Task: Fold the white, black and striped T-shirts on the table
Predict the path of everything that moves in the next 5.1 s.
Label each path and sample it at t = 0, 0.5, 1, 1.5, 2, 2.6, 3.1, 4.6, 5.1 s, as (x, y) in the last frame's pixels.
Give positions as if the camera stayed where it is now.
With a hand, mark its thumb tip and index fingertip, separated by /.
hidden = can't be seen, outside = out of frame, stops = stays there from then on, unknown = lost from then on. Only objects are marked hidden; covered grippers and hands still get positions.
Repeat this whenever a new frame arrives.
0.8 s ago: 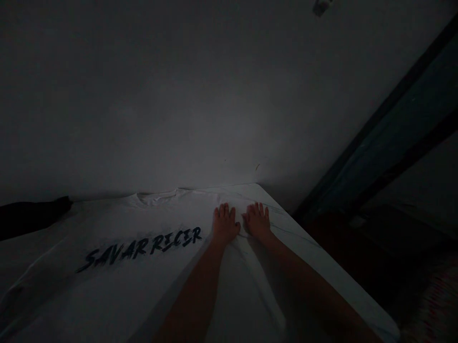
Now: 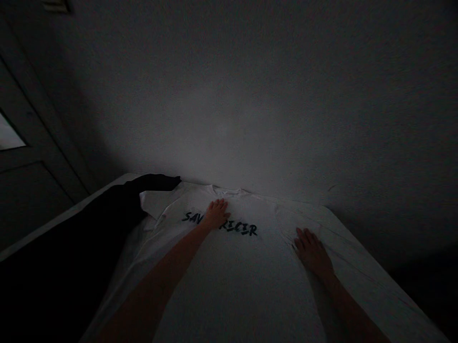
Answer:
white T-shirt with dark lettering: (218, 272) (218, 272) (218, 272) (218, 249) (219, 255) (219, 255) (220, 254) (219, 259) (215, 262)
black T-shirt: (64, 267) (64, 267) (64, 267) (64, 267) (55, 259) (53, 249) (54, 238) stops
left hand: (229, 214)/(229, 203) (189, 214)/(192, 205) (188, 215)/(191, 205) (165, 200)/(177, 195) (147, 215)/(140, 189) (133, 201)/(129, 186) (152, 198)/(150, 193) (140, 202)/(138, 201) (190, 199)/(196, 194)
right hand: (296, 244)/(290, 233) (296, 237)/(292, 231) (189, 199)/(190, 194) (184, 201)/(188, 194) stops

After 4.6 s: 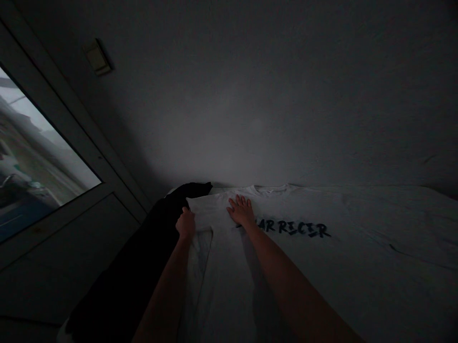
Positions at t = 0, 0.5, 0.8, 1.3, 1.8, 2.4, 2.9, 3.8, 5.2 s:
left hand: (191, 214)/(189, 213) (236, 204)/(240, 198) (221, 203)/(219, 196) (223, 203)/(219, 195) (222, 202)/(219, 195) (260, 245)/(258, 228) (241, 299)/(233, 269) (232, 316)/(223, 278) (232, 237)/(228, 226)
right hand: (227, 208)/(230, 199) (232, 209)/(232, 199) (232, 206)/(232, 198) (238, 197)/(238, 190) (315, 224)/(311, 211) (299, 259)/(302, 240) outside/(407, 318) unknown

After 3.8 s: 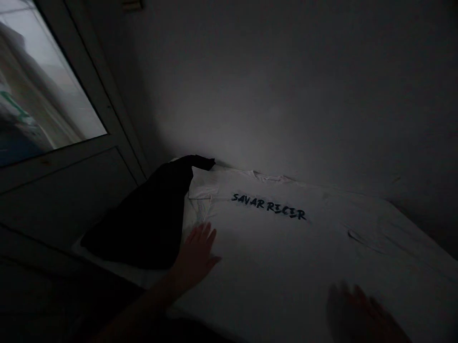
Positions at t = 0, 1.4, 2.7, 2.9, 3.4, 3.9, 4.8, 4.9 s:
white T-shirt with dark lettering: (265, 248) (262, 241) (267, 245) (268, 244) (268, 242) (265, 236) stops
left hand: (220, 255)/(216, 231) (227, 206)/(225, 197) (242, 212)/(247, 205) (244, 212)/(248, 206) (239, 182)/(238, 183) unknown

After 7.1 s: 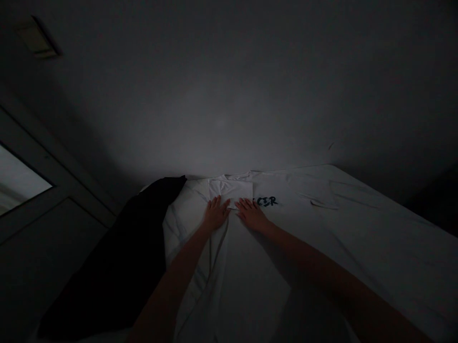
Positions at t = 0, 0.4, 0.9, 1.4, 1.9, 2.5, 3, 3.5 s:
white T-shirt with dark lettering: (258, 243) (260, 242) (265, 243) (267, 244) (271, 248) stops
left hand: (229, 210)/(229, 200) (222, 230)/(224, 218) (226, 270)/(224, 264) (227, 299)/(234, 281) outside/(242, 335) outside/(225, 341) (215, 317)/(226, 294) (232, 212)/(227, 202)
right hand: (237, 213)/(235, 203) (226, 239)/(220, 224) (231, 260)/(223, 257) (236, 285)/(232, 282) (246, 333)/(233, 331) outside (234, 317)/(226, 285) outside/(222, 337)

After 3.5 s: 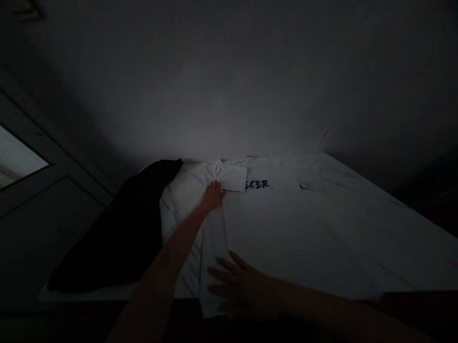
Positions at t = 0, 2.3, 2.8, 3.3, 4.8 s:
white T-shirt with dark lettering: (254, 221) (247, 222) (244, 221) (243, 220) (238, 204)
left hand: (225, 193)/(221, 185) (244, 156)/(241, 154) (241, 166)/(238, 165) (235, 173)/(231, 167) (226, 173)/(226, 171)
right hand: (229, 316)/(208, 289) (275, 191)/(271, 192) (269, 197)/(265, 197) (265, 194)/(262, 197) (252, 163)/(257, 159)

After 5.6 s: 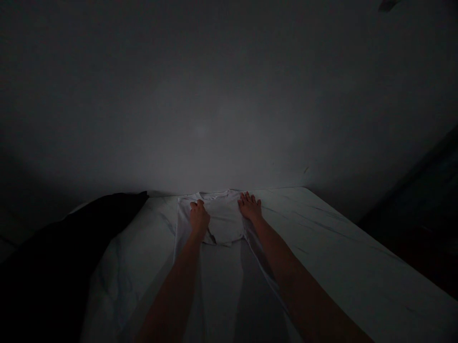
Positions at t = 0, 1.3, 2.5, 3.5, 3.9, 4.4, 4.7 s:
white T-shirt with dark lettering: (220, 267) (231, 273) (227, 269) (225, 274) (225, 274) (225, 274) (228, 299)
left hand: (202, 214)/(203, 204) (204, 211)/(204, 205) (220, 214)/(221, 204) (225, 241)/(222, 224) (246, 224)/(247, 217) (258, 228)/(261, 221) (270, 258)/(273, 252)
right hand: (240, 200)/(242, 194) (222, 241)/(220, 241) (224, 235)/(224, 220) (226, 209)/(225, 200) (245, 218)/(240, 208) (259, 263)/(252, 241) (277, 287)/(265, 272)

